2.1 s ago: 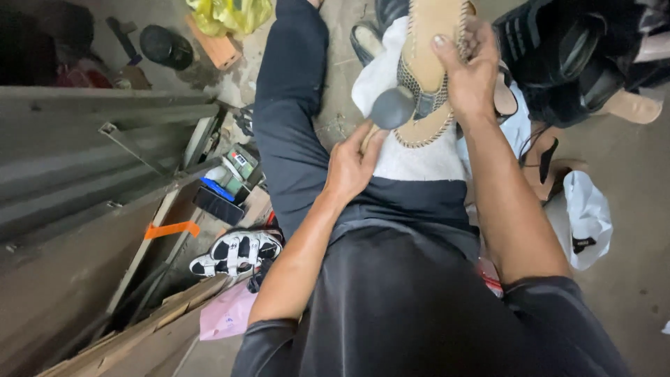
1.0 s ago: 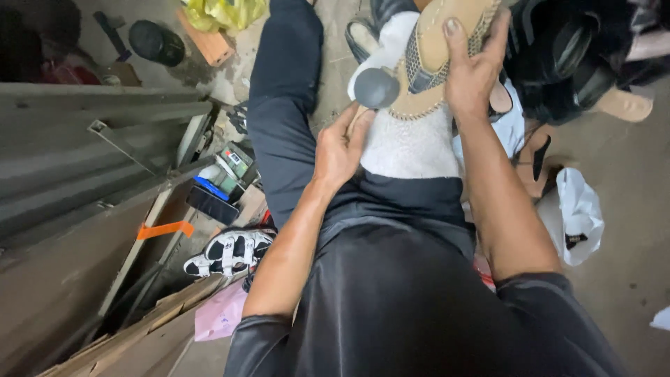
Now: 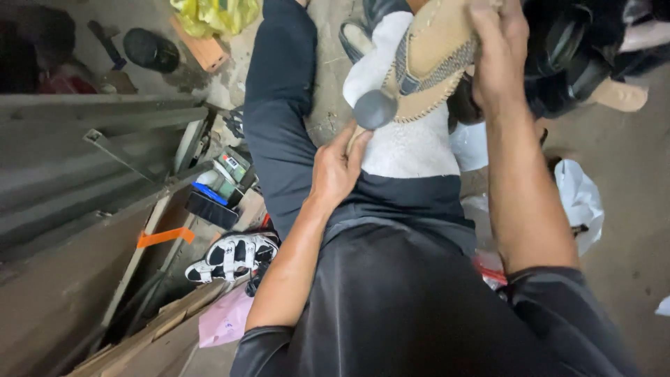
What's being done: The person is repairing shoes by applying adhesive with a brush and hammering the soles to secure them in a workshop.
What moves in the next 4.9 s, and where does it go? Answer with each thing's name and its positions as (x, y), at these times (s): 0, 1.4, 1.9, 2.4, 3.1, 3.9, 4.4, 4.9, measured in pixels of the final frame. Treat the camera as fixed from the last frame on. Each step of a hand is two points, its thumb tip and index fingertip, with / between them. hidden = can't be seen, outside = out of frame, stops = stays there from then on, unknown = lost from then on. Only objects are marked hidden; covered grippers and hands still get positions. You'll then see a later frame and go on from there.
tan flip-flop with patterned strap: (434, 54) (426, 66) (426, 70) (416, 85) (406, 85) (402, 82) (388, 74) (397, 70)
rubber mallet with wooden handle: (374, 111) (371, 94) (370, 96) (377, 69) (362, 81) (381, 93) (388, 107) (386, 104)
left hand: (365, 138)/(354, 118) (358, 120)/(353, 126) (363, 123)/(358, 106) (371, 91)/(369, 92) (363, 103)/(357, 90) (372, 122)/(369, 98) (380, 136)/(373, 129) (373, 133)/(372, 133)
right hand: (462, 9)/outside (465, 54)/(469, 48) (468, 67)/(464, 56) (450, 80)/(448, 83) (448, 80)/(449, 85) (443, 83)/(451, 103) (439, 107)/(435, 115) (434, 121)/(437, 111)

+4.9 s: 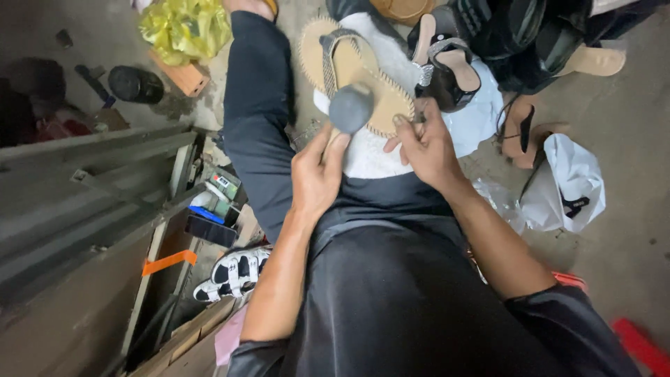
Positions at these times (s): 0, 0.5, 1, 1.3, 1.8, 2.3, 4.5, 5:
tan flip-flop with patterned strap: (356, 75) (351, 74) (362, 64) (362, 69) (380, 55) (382, 56) (364, 66) (364, 69)
rubber mallet with wooden handle: (350, 110) (343, 110) (358, 122) (362, 124) (364, 124) (362, 122) (346, 137) (346, 137)
left hand: (341, 140)/(341, 140) (337, 143)/(338, 129) (347, 142)/(340, 126) (352, 147)/(343, 127) stops
right hand: (400, 120)/(403, 109) (400, 118)/(397, 111) (391, 121)/(396, 140) (372, 46)/(390, 40) (369, 56)/(410, 33) (374, 55)/(419, 33) (370, 60)/(397, 32) unknown

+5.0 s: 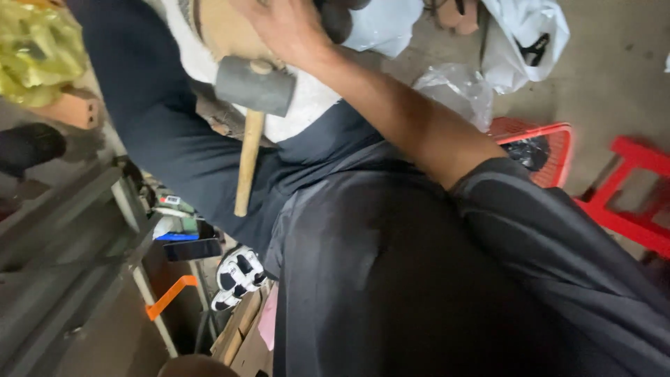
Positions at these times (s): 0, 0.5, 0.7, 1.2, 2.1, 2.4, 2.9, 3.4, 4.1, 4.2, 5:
tan flip-flop with patterned strap: (232, 5) (233, 8) (238, 9) outside (244, 8) (243, 1) outside outside outside outside (200, 57)
rubber mallet with wooden handle: (254, 94) (254, 94) (254, 94) (288, 100) (229, 74) (261, 60) (257, 105) (293, 77) (300, 80) (296, 90) (242, 131)

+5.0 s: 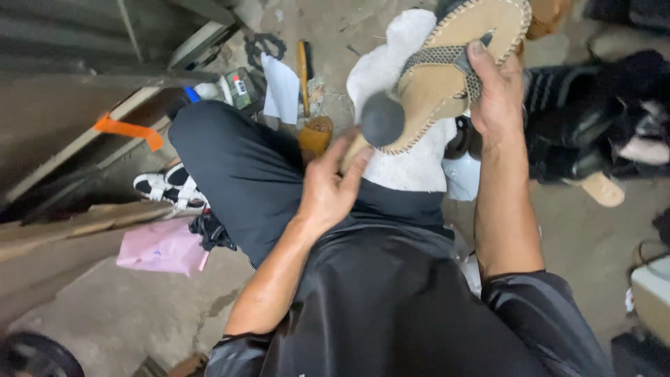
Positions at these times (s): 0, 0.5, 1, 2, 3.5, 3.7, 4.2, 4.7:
tan flip-flop with patterned strap: (450, 73) (510, 120) (532, 89) (476, 64) (470, 82) (473, 82) (486, 79) (465, 85)
rubber mallet with wooden handle: (381, 121) (425, 127) (442, 90) (432, 77) (441, 89) (440, 86) (313, 112) (294, 139)
left hand: (368, 154)/(363, 128) (397, 161)/(403, 127) (422, 127)/(418, 95) (418, 107)/(414, 83) (426, 116)/(426, 96) (422, 109)/(421, 90) (305, 144)/(297, 128) (289, 163)/(277, 154)
right hand: (474, 47)/(477, 24) (553, 100)/(557, 77) (575, 76)/(578, 62) (500, 54)/(508, 49) (506, 73)/(506, 74) (510, 72)/(505, 80) (542, 86)/(523, 94) (522, 81)/(515, 70)

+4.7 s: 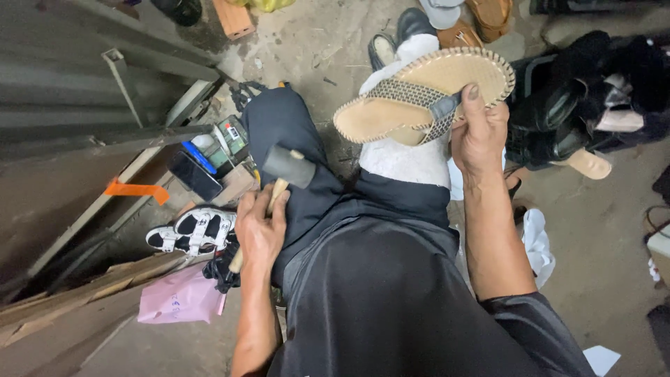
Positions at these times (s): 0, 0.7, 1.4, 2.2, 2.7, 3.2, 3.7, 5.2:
tan flip-flop with patterned strap: (427, 96) (434, 111) (431, 121) (415, 121) (426, 127) (446, 119) (439, 123) (476, 159)
left hand: (286, 193)/(274, 187) (282, 187)/(269, 182) (389, 128)/(387, 112) (390, 120)/(380, 117) (388, 137)/(385, 125) (396, 140)/(397, 133) (55, 164)/outside (295, 216)/(291, 205)
right hand: (475, 83)/(468, 76) (486, 81)/(465, 69) (454, 124)/(491, 88) (405, 126)/(411, 103) (436, 128)/(458, 79) (483, 113)/(485, 105) (479, 112)/(477, 101) (520, 146)/(511, 148)

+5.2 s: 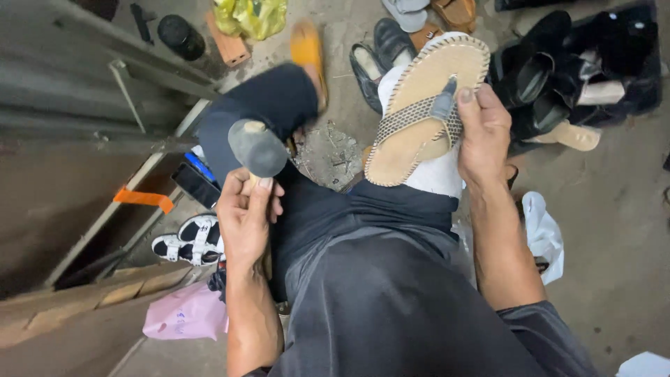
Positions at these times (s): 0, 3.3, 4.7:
tan flip-flop with patterned strap: (427, 109) (285, 212) (293, 110)
rubber mallet with wooden handle: (258, 150) (268, 225) (229, 132)
white towel: (438, 170) (469, 135) (339, 90)
left hand: (265, 178)/(263, 171) (281, 219)/(289, 228) (278, 131)/(261, 123)
right hand: (462, 89)/(456, 94) (489, 61)/(492, 58) (325, 142)/(331, 103)

